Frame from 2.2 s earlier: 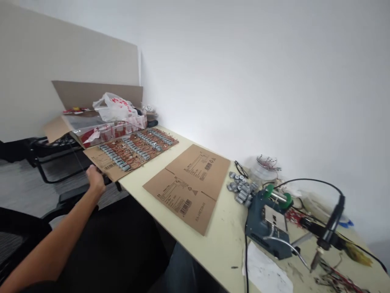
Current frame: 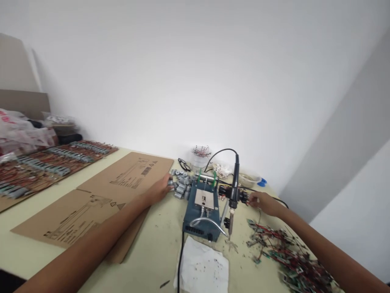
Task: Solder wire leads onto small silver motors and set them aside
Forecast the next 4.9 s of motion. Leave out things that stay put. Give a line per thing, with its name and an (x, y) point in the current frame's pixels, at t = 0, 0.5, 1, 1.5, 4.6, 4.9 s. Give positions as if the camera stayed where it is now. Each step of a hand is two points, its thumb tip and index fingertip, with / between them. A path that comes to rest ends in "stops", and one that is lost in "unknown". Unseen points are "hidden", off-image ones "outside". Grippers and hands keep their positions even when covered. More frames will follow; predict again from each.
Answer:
small silver motor: hidden (168, 181) (181, 166) hidden hidden (229, 289)
red wire lead with small switch: hidden hidden hidden (295, 190) (256, 207) (246, 229)
left hand: (175, 186)/(175, 181) (172, 183)/(171, 179) (187, 170)/(186, 168) (182, 172)/(180, 170) unknown

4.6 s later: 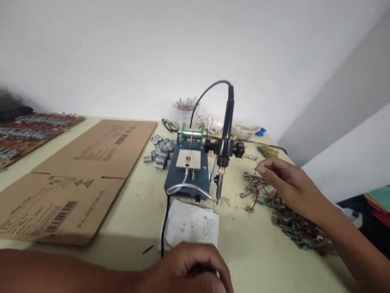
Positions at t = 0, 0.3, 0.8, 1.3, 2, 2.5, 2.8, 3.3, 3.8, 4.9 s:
small silver motor: hidden (217, 260) (210, 256) (206, 224) (203, 218) (203, 218) (203, 219) (204, 216) (205, 207) (205, 207)
red wire lead with small switch: (254, 161) (241, 187) (232, 196) (231, 202) (222, 220) (225, 216) (226, 215) (226, 213) (226, 205) (227, 206)
right hand: (261, 168)/(260, 175) (246, 187)/(244, 192) (236, 194)/(235, 200) (225, 203)/(229, 211) (223, 217)/(224, 220) (222, 217)/(222, 221) (222, 218)/(223, 222) (223, 214)/(224, 219) (225, 205)/(225, 208) (225, 207)/(225, 209)

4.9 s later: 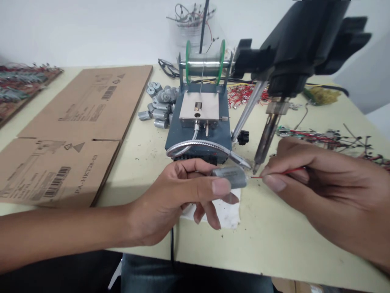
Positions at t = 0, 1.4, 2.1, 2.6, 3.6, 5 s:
small silver motor: (230, 178) (244, 256) (242, 251) stops
red wire lead with small switch: (267, 175) (297, 275) (295, 273) (296, 274) (294, 281) (330, 288)
left hand: (239, 181)/(222, 189) (239, 270)/(226, 239) (237, 268)/(226, 236) (237, 270)/(225, 235) (239, 274)/(223, 240) (245, 278)/(222, 237)
right hand: (261, 176)/(262, 180) (313, 123)/(293, 118) (333, 113)/(307, 101) (333, 115)/(308, 111) (354, 135)/(358, 137) (389, 104)/(366, 108)

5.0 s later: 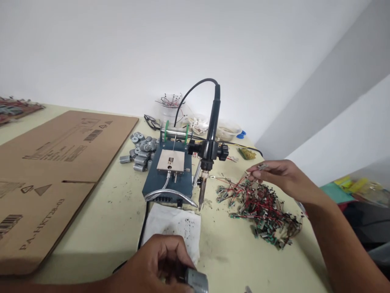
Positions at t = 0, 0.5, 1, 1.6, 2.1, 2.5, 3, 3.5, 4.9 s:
red and black wire lead with small circuit board: hidden hidden hidden hidden hidden hidden (239, 168) (245, 174) (254, 165)
right hand: (259, 168)/(255, 168) (253, 169)/(251, 162) (245, 180)/(247, 178) (264, 173)/(272, 175) (240, 188)/(234, 186) (239, 187)/(232, 187) (246, 171)/(243, 173) (254, 168)/(254, 171) (260, 155)/(261, 159)

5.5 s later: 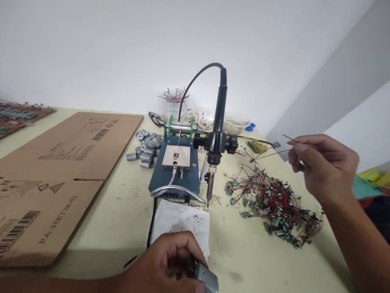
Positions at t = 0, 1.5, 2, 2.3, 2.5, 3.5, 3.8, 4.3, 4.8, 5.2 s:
small silver motor: (207, 278) hidden hidden hidden (210, 271) (196, 223) (196, 224) (195, 224) (195, 214) (196, 209)
red wire lead with small switch: hidden hidden hidden hidden hidden (213, 219) (213, 219) (211, 220) (211, 210) (212, 205)
red and black wire lead with small circuit board: (286, 149) (301, 140) (315, 140) (307, 142) (268, 242) (226, 214) (227, 215) (224, 214) (225, 207) (224, 201)
left hand: outside/(197, 274) outside unknown
right hand: (291, 144)/(287, 146) (296, 140)/(298, 149) (307, 129)/(316, 140) (300, 135)/(310, 155) (270, 243)/(264, 238) (220, 224)/(225, 223) (219, 220)/(225, 221) (219, 221)/(226, 224) (216, 211)/(224, 217) (216, 203)/(226, 211)

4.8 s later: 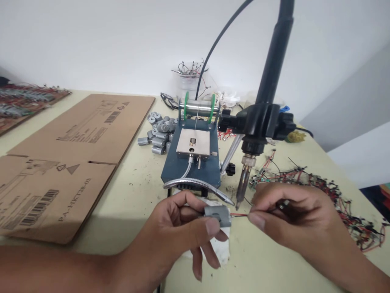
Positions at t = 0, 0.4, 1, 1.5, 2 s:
red wire lead with small switch: (239, 214) (243, 208) (242, 208) (240, 209) (243, 206)
red and black wire lead with small circuit board: (255, 210) (256, 202) (253, 203) (253, 204) (254, 200)
left hand: (226, 219)/(208, 220) (226, 211)/(208, 217) (230, 195)/(219, 202) (223, 210)/(208, 216) (224, 210)/(210, 213)
right hand: (244, 213)/(254, 221) (245, 204)/(257, 215) (240, 213)/(253, 213) (241, 217)/(256, 216) (242, 207)/(255, 211)

